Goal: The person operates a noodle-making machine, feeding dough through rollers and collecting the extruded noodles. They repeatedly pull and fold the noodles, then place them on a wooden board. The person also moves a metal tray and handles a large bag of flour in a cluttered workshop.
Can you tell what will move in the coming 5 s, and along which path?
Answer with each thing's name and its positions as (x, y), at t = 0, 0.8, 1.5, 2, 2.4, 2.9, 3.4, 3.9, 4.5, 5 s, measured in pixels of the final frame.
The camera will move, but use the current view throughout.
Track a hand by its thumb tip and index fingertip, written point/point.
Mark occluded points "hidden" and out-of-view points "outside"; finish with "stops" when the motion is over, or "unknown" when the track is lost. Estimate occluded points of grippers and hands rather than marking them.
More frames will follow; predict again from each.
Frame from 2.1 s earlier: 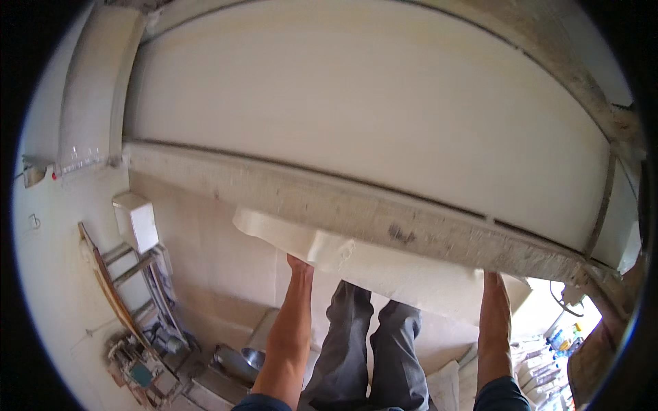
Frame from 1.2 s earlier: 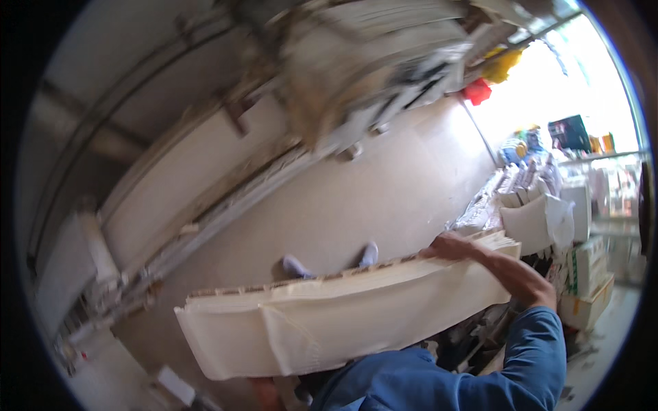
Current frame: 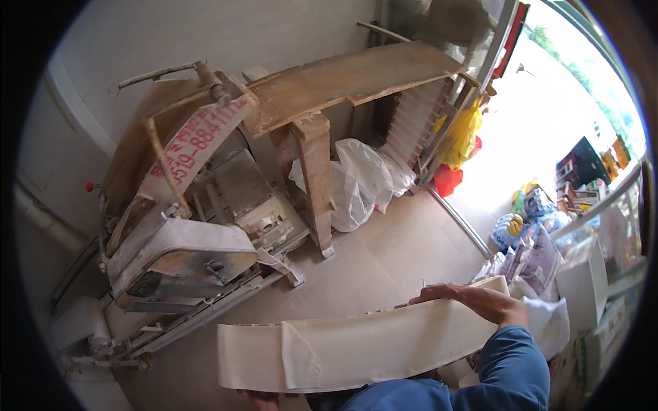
long folded dough sheet: (365, 347) (419, 165) (395, 109) (383, 115) (381, 110) (373, 105) (366, 103) stops
brown slatted tray: (365, 316) (418, 164) (440, 145) (436, 146) (434, 128) (423, 125) (399, 149) (369, 177) stops
left hand: (246, 369)/(254, 362) (350, 273)/(353, 265) (409, 212)/(385, 208) (368, 247)/(349, 204) (373, 206)/(333, 195) (337, 196)/(310, 180) (327, 163)/(300, 164) (306, 134)/(294, 134) (265, 156)/(271, 140) (269, 145)/(263, 142)
right hand: (411, 307)/(425, 310) (425, 97)/(430, 97) (362, 70)/(340, 59) (247, 105)/(235, 96) (257, 97)/(246, 92) (283, 107)/(261, 92) (282, 97)/(267, 100) (281, 92)/(263, 93) (270, 103)/(266, 105) (283, 93)/(278, 95)

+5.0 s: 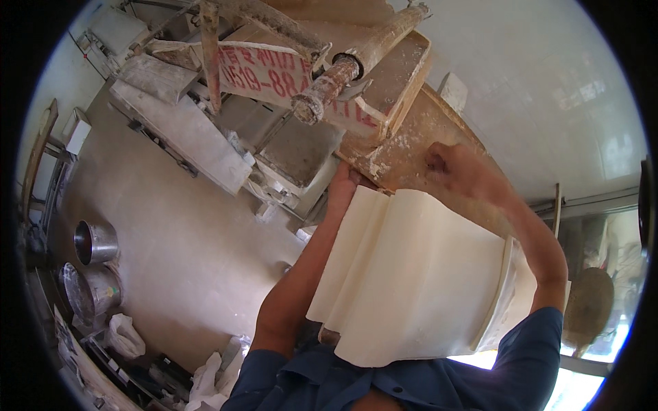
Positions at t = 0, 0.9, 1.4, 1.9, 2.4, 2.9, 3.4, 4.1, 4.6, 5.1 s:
long folded dough sheet: (442, 283) (442, 283) (442, 283) (468, 262) (487, 206) (472, 179) hidden hidden hidden hidden
brown slatted tray: (329, 336) (329, 336) (329, 336) (449, 341) (456, 269) (420, 227) hidden hidden hidden hidden
left hand: (356, 166)/(359, 154) (356, 170)/(365, 162) (327, 221)/(351, 219) (350, 190)/(373, 192) (286, 237)/(296, 243) (231, 245)/(239, 247) (155, 187)/(159, 182) (78, 222)/(79, 219) (53, 239)/(53, 236) unknown
right hand: (428, 166)/(424, 157) (405, 176)/(386, 162) (476, 371)/(467, 376) (418, 327)/(401, 320) (450, 257)/(418, 273) (399, 237)/(401, 245) (240, 190)/(252, 191) (140, 131)/(142, 136) (90, 148)/(93, 146) (42, 164)/(44, 161)

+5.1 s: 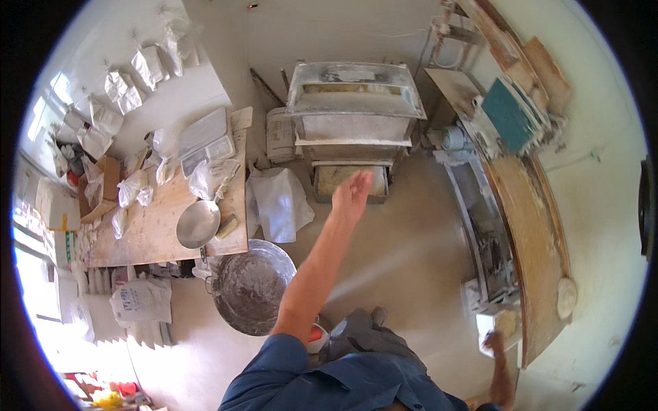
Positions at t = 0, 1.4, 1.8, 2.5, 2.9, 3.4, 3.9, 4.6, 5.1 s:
left hand: (352, 177)/(359, 174) (281, 68)/(284, 74) (280, 68)/(282, 73) (285, 138)/(284, 138) (299, 168)/(296, 170) (297, 171)/(293, 167) (348, 275)/(348, 278) (368, 294)/(365, 295) (414, 257)/(411, 260)
right hand: (492, 331)/(490, 337) (384, 100)/(392, 97) (387, 100)/(394, 97) (402, 100)/(407, 102) (401, 99)/(407, 104) (392, 101)/(391, 97) (378, 101)/(374, 98) (392, 73)/(389, 70) (373, 101)/(376, 94)

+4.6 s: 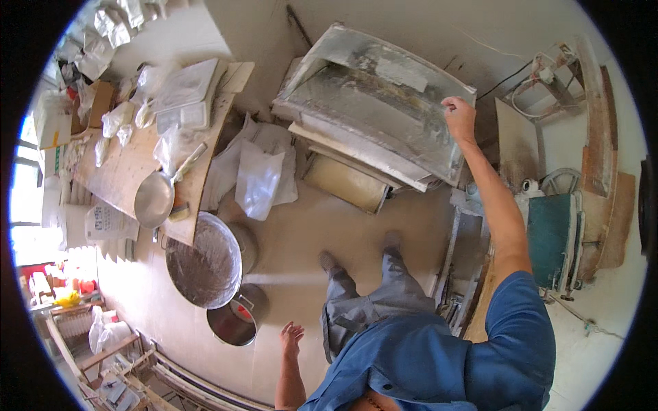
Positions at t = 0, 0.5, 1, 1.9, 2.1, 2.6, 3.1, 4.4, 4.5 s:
left hand: (292, 327)/(292, 322) (349, 321)/(347, 318) (350, 311)/(347, 308) (358, 331)/(354, 331) (358, 342)/(354, 343) (357, 326)/(353, 326) (366, 327)/(362, 327) (346, 387)/(353, 384) (333, 393)/(339, 390)
right hand: (448, 107)/(445, 100) (404, 125)/(413, 114) (439, 134)/(441, 135) (542, 86)/(536, 85) (541, 85)/(537, 85) (540, 84)/(534, 81) (515, 76)/(510, 75) (361, 189)/(360, 189) (341, 221)/(344, 218)

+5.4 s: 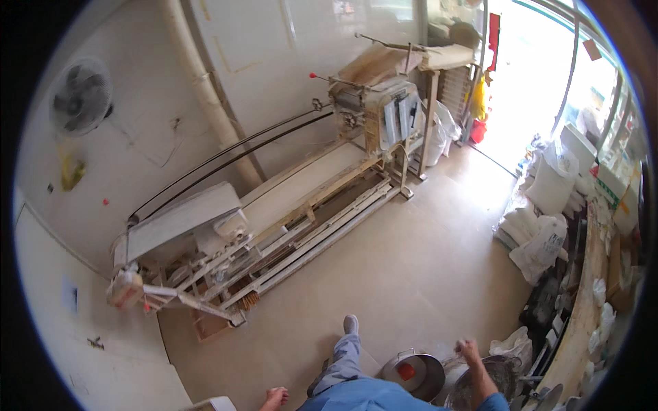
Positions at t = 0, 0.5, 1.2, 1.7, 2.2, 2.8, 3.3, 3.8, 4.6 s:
long folded dough sheet: (447, 54) (447, 54) (447, 54) (447, 54) (430, 66) (424, 51) (397, 59) (400, 72) (390, 82)
left hand: (285, 386)/(286, 389) (316, 249)/(318, 251) (375, 207)/(375, 210) (402, 187)/(399, 190) (421, 181)/(421, 185) (419, 189)/(419, 192) (409, 198)/(409, 201) (399, 205)/(400, 207) (373, 202)/(374, 205)
right hand: (459, 344)/(456, 348) (458, 294)/(453, 300) (453, 96)/(453, 101) (433, 49)/(437, 51) (435, 54)/(439, 53) (417, 29)/(413, 28) (380, 59)/(380, 63) (388, 61)/(390, 58) (370, 71)/(373, 69)

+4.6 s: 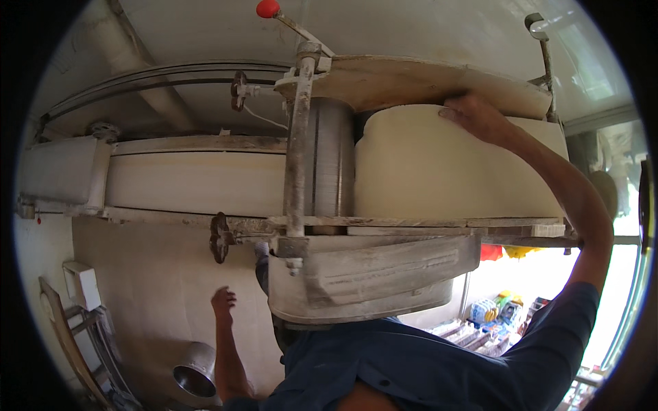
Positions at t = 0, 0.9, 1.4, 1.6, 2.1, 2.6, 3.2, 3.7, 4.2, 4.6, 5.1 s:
long folded dough sheet: (458, 170) (443, 159) (422, 161) (416, 163) (365, 168) (168, 210) (121, 205) (78, 169) (52, 162) (28, 165) (33, 164)
left hand: (225, 288)/(229, 287) (313, 179)/(327, 181) (272, 185)/(279, 185) (254, 186)/(261, 183) (197, 199)/(202, 186) (160, 226)/(170, 207) (108, 199)/(108, 184) unknown
right hand: (445, 117)/(458, 117) (469, 176)/(472, 187) (476, 167)/(480, 175) (478, 166)/(481, 173) (475, 125)/(479, 133) (173, 207)/(170, 186) (146, 176)/(155, 172) (118, 138)/(126, 139) (89, 135)/(98, 128) (41, 139)/(50, 139) unknown

